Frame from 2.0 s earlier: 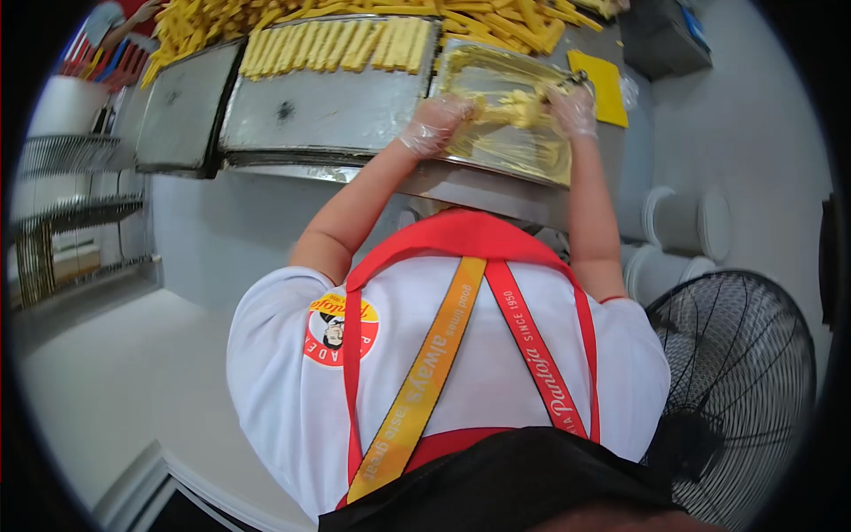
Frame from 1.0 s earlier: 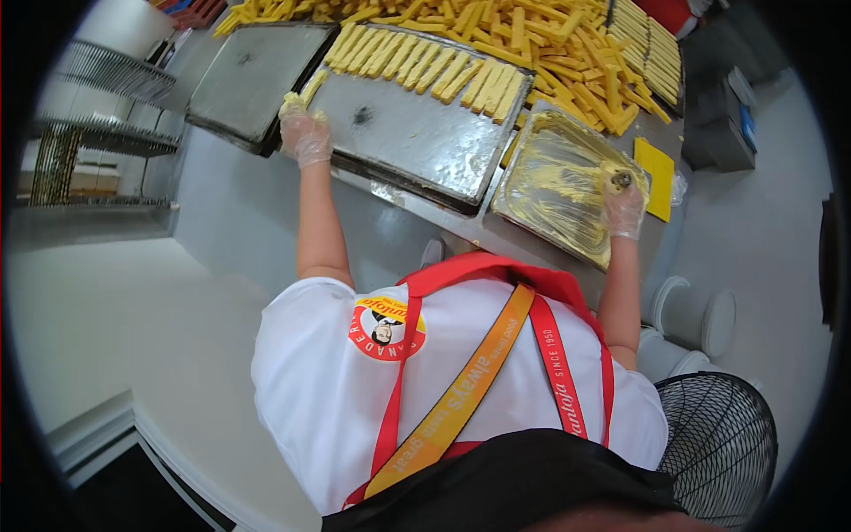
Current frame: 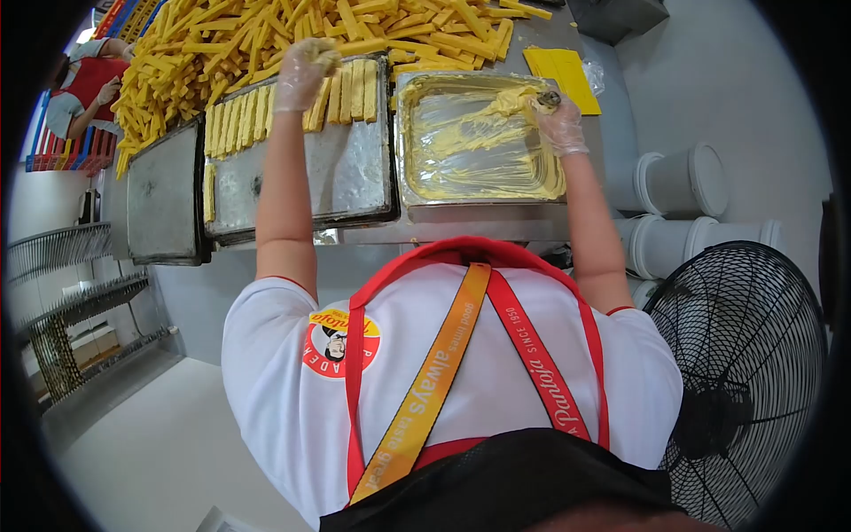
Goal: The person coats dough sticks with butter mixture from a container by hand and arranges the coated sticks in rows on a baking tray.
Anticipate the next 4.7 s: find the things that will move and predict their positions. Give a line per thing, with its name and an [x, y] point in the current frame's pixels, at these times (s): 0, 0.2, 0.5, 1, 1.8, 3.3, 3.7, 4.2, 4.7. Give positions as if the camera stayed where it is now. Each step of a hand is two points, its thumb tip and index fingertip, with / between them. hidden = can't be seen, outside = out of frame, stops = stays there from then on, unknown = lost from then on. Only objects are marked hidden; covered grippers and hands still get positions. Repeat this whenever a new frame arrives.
butter-covered spatula with dark handle: [540, 101] [565, 96] [501, 115] [544, 111] [546, 104] [531, 115] [533, 119] [508, 118] [521, 101]
yellow dough stick: [327, 56] [440, 101] [468, 118] [478, 130] [493, 129] [470, 126] [277, 151] [217, 189] [218, 191]
left hand: [337, 55]/[335, 54] [422, 104]/[425, 94] [459, 116]/[457, 103] [458, 129]/[457, 112] [469, 141]/[473, 132] [447, 149]/[443, 142] [274, 175]/[269, 174] [219, 212]/[210, 214] [377, 66]/[373, 47]
right hand: [533, 98]/[546, 89] [551, 91]/[559, 89] [486, 119]/[494, 102] [529, 105]/[531, 98] [531, 100]/[529, 100] [512, 122]/[514, 110] [523, 118]/[529, 105] [489, 127]/[496, 114] [503, 105]/[516, 104]

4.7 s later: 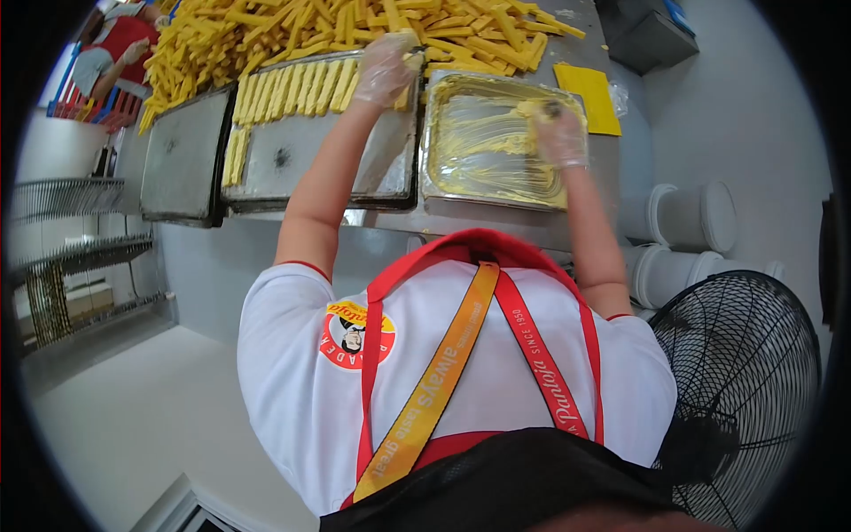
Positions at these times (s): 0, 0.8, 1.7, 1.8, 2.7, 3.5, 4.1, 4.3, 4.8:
butter-covered spatula with dark handle: [548, 110] [573, 115] [553, 118] [531, 123] [553, 105] [559, 99] [539, 109] [545, 125] [509, 123]
yellow dough stick: hidden hidden [499, 116] [493, 115] [498, 112] [499, 105] [471, 127] [279, 137] [250, 154]
left hand: [416, 58]/[414, 40] [487, 39]/[494, 36] [485, 121]/[482, 110] [476, 120]/[473, 112] [479, 119]/[478, 107] [473, 126]/[479, 119] [434, 134]/[436, 128] [274, 160]/[273, 160] [247, 181]/[243, 178]
right hand: [530, 111]/[542, 113] [559, 115]/[567, 109] [535, 115]/[545, 107] [519, 124]/[527, 112] [538, 100]/[539, 98] [543, 98]/[537, 93] [527, 110]/[530, 112] [539, 120]/[537, 117] [500, 131]/[507, 120]

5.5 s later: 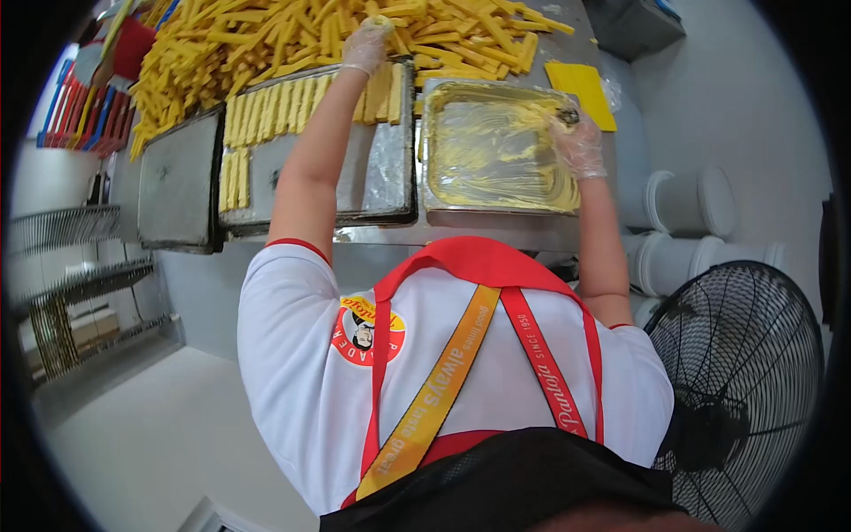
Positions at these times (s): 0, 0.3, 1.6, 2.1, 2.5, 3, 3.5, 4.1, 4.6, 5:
butter-covered spatula with dark handle: [564, 117] [580, 122] [581, 119] [532, 129] [534, 114] [542, 100] [529, 113] [549, 102] [531, 114] [530, 113]
yellow dough stick: hidden hidden [489, 118] [480, 128] [478, 128] [480, 129] [476, 132] [493, 137] [404, 132] [254, 178]
left hand: [383, 41]/[385, 28] [381, 30]/[390, 26] [468, 118]/[471, 94] [460, 131]/[458, 116] [458, 133]/[455, 120] [455, 133]/[455, 114] [458, 139]/[452, 131] [460, 145]/[471, 138] [385, 163]/[381, 155] [251, 206]/[247, 203]
right hand: [549, 121]/[558, 107] [568, 124]/[577, 118] [573, 113]/[582, 108] [521, 129]/[529, 122] [520, 119]/[526, 114] [524, 98]/[533, 101] [515, 114]/[519, 104] [529, 101]/[536, 99] [515, 120]/[524, 116] [517, 121]/[529, 110]

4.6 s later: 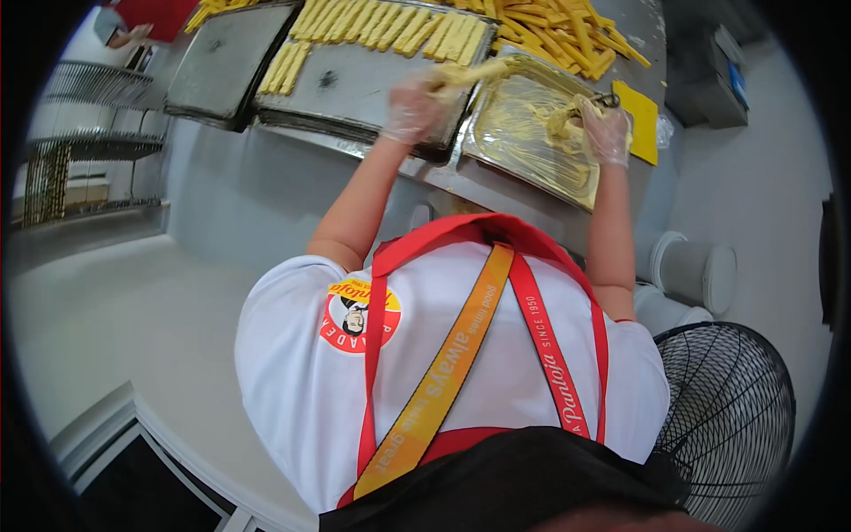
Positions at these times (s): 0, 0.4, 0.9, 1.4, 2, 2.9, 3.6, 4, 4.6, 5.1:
butter-covered spatula with dark handle: [593, 108] [592, 109] [598, 110] [622, 126] [614, 120] [606, 112] [614, 109] [594, 116] [620, 110] [611, 120]
yellow dough stick: [473, 74] [308, 69] stops
yellow dough stick: hidden hidden hidden hidden outside [553, 97] [550, 98] [542, 104] [560, 113] [465, 69]
left hand: [446, 94]/[445, 85] [293, 94]/[290, 91] [366, 35]/[347, 22] outside outside [537, 89]/[543, 76] [531, 99]/[530, 85] [522, 98]/[518, 90] [530, 104]/[543, 102] [439, 82]/[437, 75]
right hand: [577, 107]/[585, 108] [578, 110]/[591, 106] [581, 107]/[592, 106] [614, 121]/[625, 123] [606, 115]/[613, 114] [591, 112]/[596, 102] [601, 100]/[604, 96] [578, 111]/[589, 108] [607, 102]/[616, 106] [599, 114]/[609, 119]

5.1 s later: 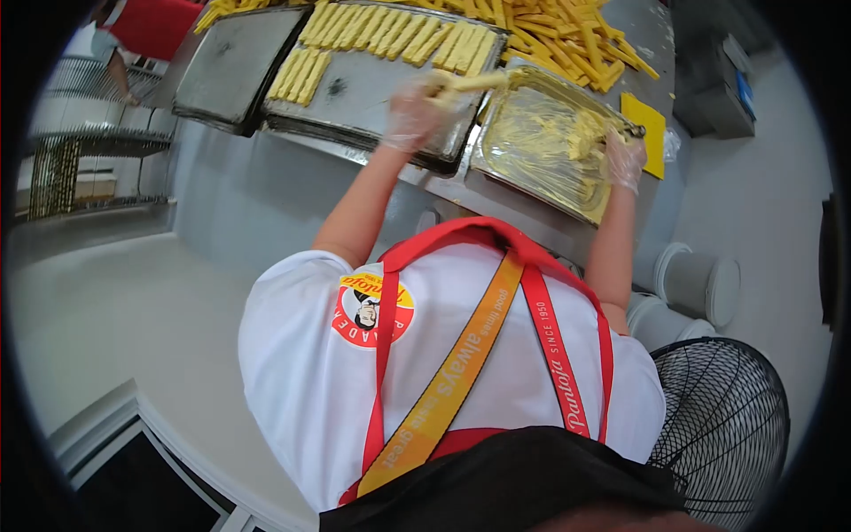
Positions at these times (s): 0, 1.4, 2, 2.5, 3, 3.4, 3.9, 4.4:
butter-covered spatula with dark handle: [620, 134] [532, 93] [512, 120] [512, 146] [580, 200] [583, 179] [590, 168] [605, 158]
yellow dough stick: [476, 82] [326, 81] stops
left hand: [450, 95]/[448, 88] [491, 131]/[488, 122] [492, 132]/[488, 123] [480, 135]/[483, 127] [483, 135]/[487, 129] [490, 133]/[492, 124] [489, 136]/[486, 120] [499, 113]/[493, 96]
right hand: [608, 128]/[617, 133] [522, 92]/[533, 88] [497, 119]/[508, 111] [509, 146]/[523, 143] [580, 211]/[585, 206] [586, 184]/[582, 176] [592, 171]/[588, 166] [602, 182]/[598, 164]

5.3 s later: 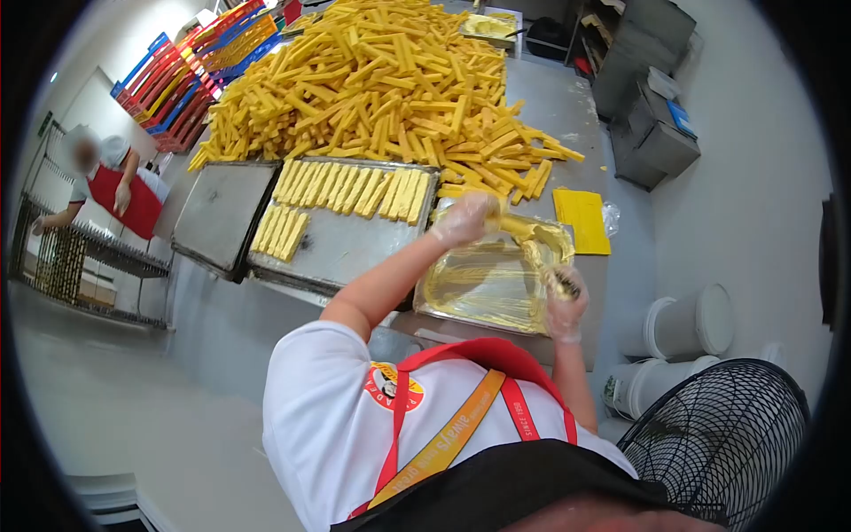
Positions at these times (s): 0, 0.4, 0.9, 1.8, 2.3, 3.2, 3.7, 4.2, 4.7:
butter-covered spatula with dark handle: [555, 273] [525, 253] [531, 258] [523, 257] [535, 268] [560, 242] [512, 244] [529, 276] [512, 262]
yellow dough stick: [516, 226] [477, 262] [481, 273] [475, 276] [352, 236] [307, 241] stops
left hand: [493, 226]/[495, 211] [457, 267]/[458, 237] [459, 272]/[461, 252] [457, 274]/[456, 255] [339, 260]/[332, 254] [408, 255]/[397, 248] [432, 263]/[427, 259] [431, 264]/[427, 262] [435, 236]/[429, 223]
right hand: [547, 280]/[556, 268] [515, 256]/[524, 241] [524, 251]/[534, 237] [512, 254]/[518, 242] [527, 261]/[537, 247] [548, 240]/[557, 234] [500, 247]/[508, 234] [536, 273]/[534, 269] [512, 283]/[503, 275]

